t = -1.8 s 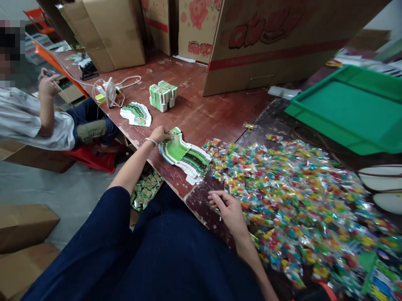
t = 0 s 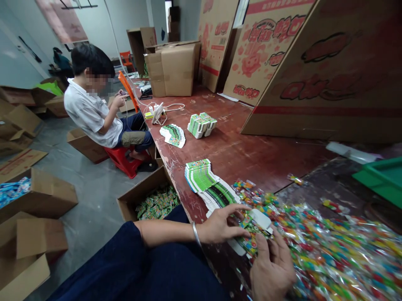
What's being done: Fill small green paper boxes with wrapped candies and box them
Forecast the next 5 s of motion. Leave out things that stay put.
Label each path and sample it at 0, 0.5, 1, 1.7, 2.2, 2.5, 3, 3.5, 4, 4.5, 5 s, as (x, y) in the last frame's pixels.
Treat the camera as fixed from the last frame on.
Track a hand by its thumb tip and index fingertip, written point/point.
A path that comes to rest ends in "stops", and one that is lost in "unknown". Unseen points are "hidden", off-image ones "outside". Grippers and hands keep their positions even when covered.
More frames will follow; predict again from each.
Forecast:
small green paper box: (251, 230) (242, 245) (240, 240) (235, 252) (221, 195) (218, 198) (225, 214) (243, 233) (243, 232) (246, 234) (241, 243)
wrapped candy: hidden hidden hidden hidden hidden (248, 233) (256, 230) (258, 227) hidden hidden hidden
left hand: (257, 240)/(251, 213) (253, 256)/(249, 232) (242, 244)/(248, 226) (242, 252)/(242, 238) (219, 204)/(217, 195) (222, 208)/(221, 196) (226, 219)/(226, 212) (241, 244)/(243, 233) (243, 241)/(242, 229) (246, 237)/(248, 220) (253, 245)/(240, 222)
right hand: (258, 235)/(270, 228) (256, 235)/(255, 236) (250, 232)/(253, 236) (246, 239)/(245, 242) (250, 242)/(249, 239) (251, 237)/(252, 236) (256, 228)/(257, 225) (263, 228)/(266, 224) (259, 228)/(255, 229) (254, 234)/(254, 226) (255, 235)/(261, 232)

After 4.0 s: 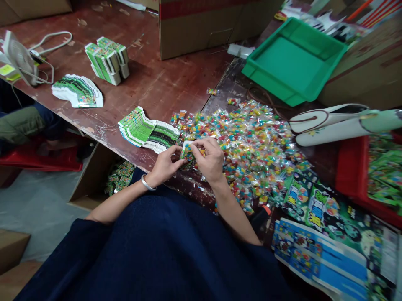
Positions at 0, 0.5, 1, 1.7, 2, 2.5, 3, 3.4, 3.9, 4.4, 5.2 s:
small green paper box: (187, 153) (188, 153) (187, 162) (185, 163) (176, 167) hidden hidden hidden hidden hidden hidden
small green paper box: hidden hidden hidden hidden hidden (135, 123) (134, 118) (181, 152) (185, 164) (190, 149) (187, 162)
left hand: (187, 160)/(184, 152) (186, 157)/(184, 143) (191, 159)/(180, 149) (186, 160)/(187, 147) (179, 163)/(179, 155) (131, 140)/(129, 136) (130, 114)/(122, 112) (177, 157)/(173, 153) (191, 163)/(195, 160) (192, 156)/(188, 155) (195, 166)/(189, 150)
right hand: (192, 144)/(191, 146) (190, 151)/(190, 144) (191, 151)/(195, 146) (192, 150)/(192, 157) (181, 160)/(179, 159) (189, 156)/(187, 157) (187, 161)/(186, 161) (185, 148)/(188, 151) (191, 160)/(188, 153) (192, 155)/(195, 151) (193, 149)/(196, 148)

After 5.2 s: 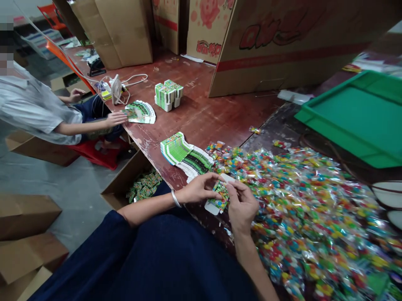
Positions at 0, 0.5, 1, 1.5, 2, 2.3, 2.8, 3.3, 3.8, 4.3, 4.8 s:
small green paper box: (219, 196) (219, 197) (216, 200) (221, 197) (226, 191) (228, 191) (226, 189) (225, 198) (224, 196) hidden hidden
wrapped candy: hidden hidden hidden (282, 193) (246, 185) (238, 184) hidden hidden hidden hidden hidden
left hand: (229, 202)/(224, 183) (219, 200)/(224, 181) (220, 199)/(223, 186) (217, 195)/(215, 180) (223, 201)/(219, 191) (226, 200)/(223, 191) (227, 196)/(228, 177) (227, 199)/(221, 181) (222, 198)/(230, 182) (168, 187)/(176, 184) unknown
right hand: (229, 184)/(232, 184) (226, 183)/(229, 187) (225, 189)/(225, 192) (288, 194)/(285, 194) (255, 185)/(255, 186) (244, 184)/(240, 184) (231, 185)/(235, 181) (230, 183)/(233, 187) (231, 184)/(233, 190) (241, 190)/(239, 186) (227, 190)/(225, 189)

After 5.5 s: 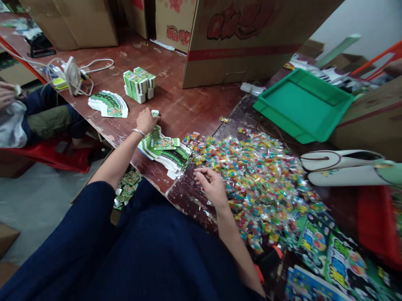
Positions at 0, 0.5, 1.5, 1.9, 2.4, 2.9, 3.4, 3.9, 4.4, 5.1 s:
small green paper box: (155, 114) (157, 112) (194, 168) (198, 166) (199, 176) (197, 176) (165, 176) hidden hidden hidden
small green paper box: hidden (144, 138) (144, 138) (144, 138) (144, 138) (144, 138) (144, 138) (143, 135) (173, 157) (201, 173)
wrapped candy: hidden (211, 144) (201, 157) hidden hidden hidden hidden hidden hidden hidden
left hand: (158, 120)/(153, 115) (160, 116)/(156, 114) (193, 171)/(190, 165) (197, 171)/(193, 161) (201, 176)/(195, 164) (196, 177)/(196, 162) (165, 177)/(172, 171) (147, 139)/(138, 138) (168, 154)/(166, 153) (195, 181)/(199, 177)
right hand: (196, 171)/(194, 171) (209, 150)/(206, 149) (208, 154)/(206, 160) (206, 159)/(198, 160) (205, 165)/(207, 163) (200, 164)/(204, 167) (200, 174)/(197, 163) (193, 173)/(190, 171) (192, 164)/(193, 161) (196, 176)/(199, 176)

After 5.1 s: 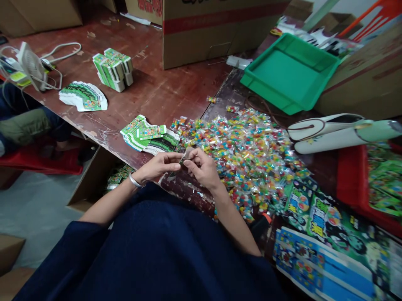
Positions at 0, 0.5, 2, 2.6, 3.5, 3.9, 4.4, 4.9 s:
small green paper box: (186, 157) (184, 151) (177, 169) (178, 152) (185, 160) (183, 162) (181, 163) (170, 162)
left hand: (182, 166)/(187, 162) (184, 159)/(179, 143) (180, 165)/(178, 156) (177, 162)/(177, 154) (187, 163)/(184, 150) (185, 162)/(177, 148) (182, 164)/(185, 146) (174, 161)/(173, 157)
right hand: (183, 161)/(188, 161) (188, 156)/(192, 148) (191, 153)/(189, 154) (213, 128)/(211, 132) (189, 152)/(189, 151) (185, 149)/(189, 151) (185, 148)/(189, 152) (180, 154)/(178, 156)

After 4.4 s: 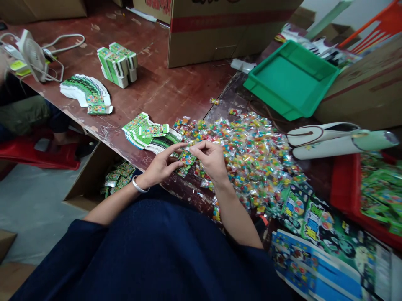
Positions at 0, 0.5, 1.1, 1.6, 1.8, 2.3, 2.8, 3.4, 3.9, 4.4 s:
small green paper box: (185, 162) (175, 162) hidden hidden hidden hidden hidden hidden hidden hidden
small green paper box: (100, 109) (100, 109) (100, 109) (104, 113) (109, 111) (180, 156) (185, 149) (188, 151) (192, 157) (189, 159)
wrapped candy: hidden hidden hidden hidden (202, 123) (203, 126) (196, 141) hidden hidden hidden
left hand: (185, 164)/(189, 146) (177, 160)/(176, 156) (105, 121)/(106, 119) (110, 111)/(101, 112) (113, 115)/(109, 108) (182, 154)/(178, 148) (180, 156)/(182, 149) (185, 157)/(186, 150) (190, 158)/(190, 146) (188, 160)/(184, 149)
right hand: (189, 148)/(193, 152) (184, 153)/(181, 155) (179, 162)/(176, 157) (210, 134)/(207, 132) (206, 125)/(206, 120) (206, 128)/(202, 126) (200, 139)/(197, 141) (193, 142)/(191, 148) (194, 151)/(191, 148) (190, 151)/(195, 152)

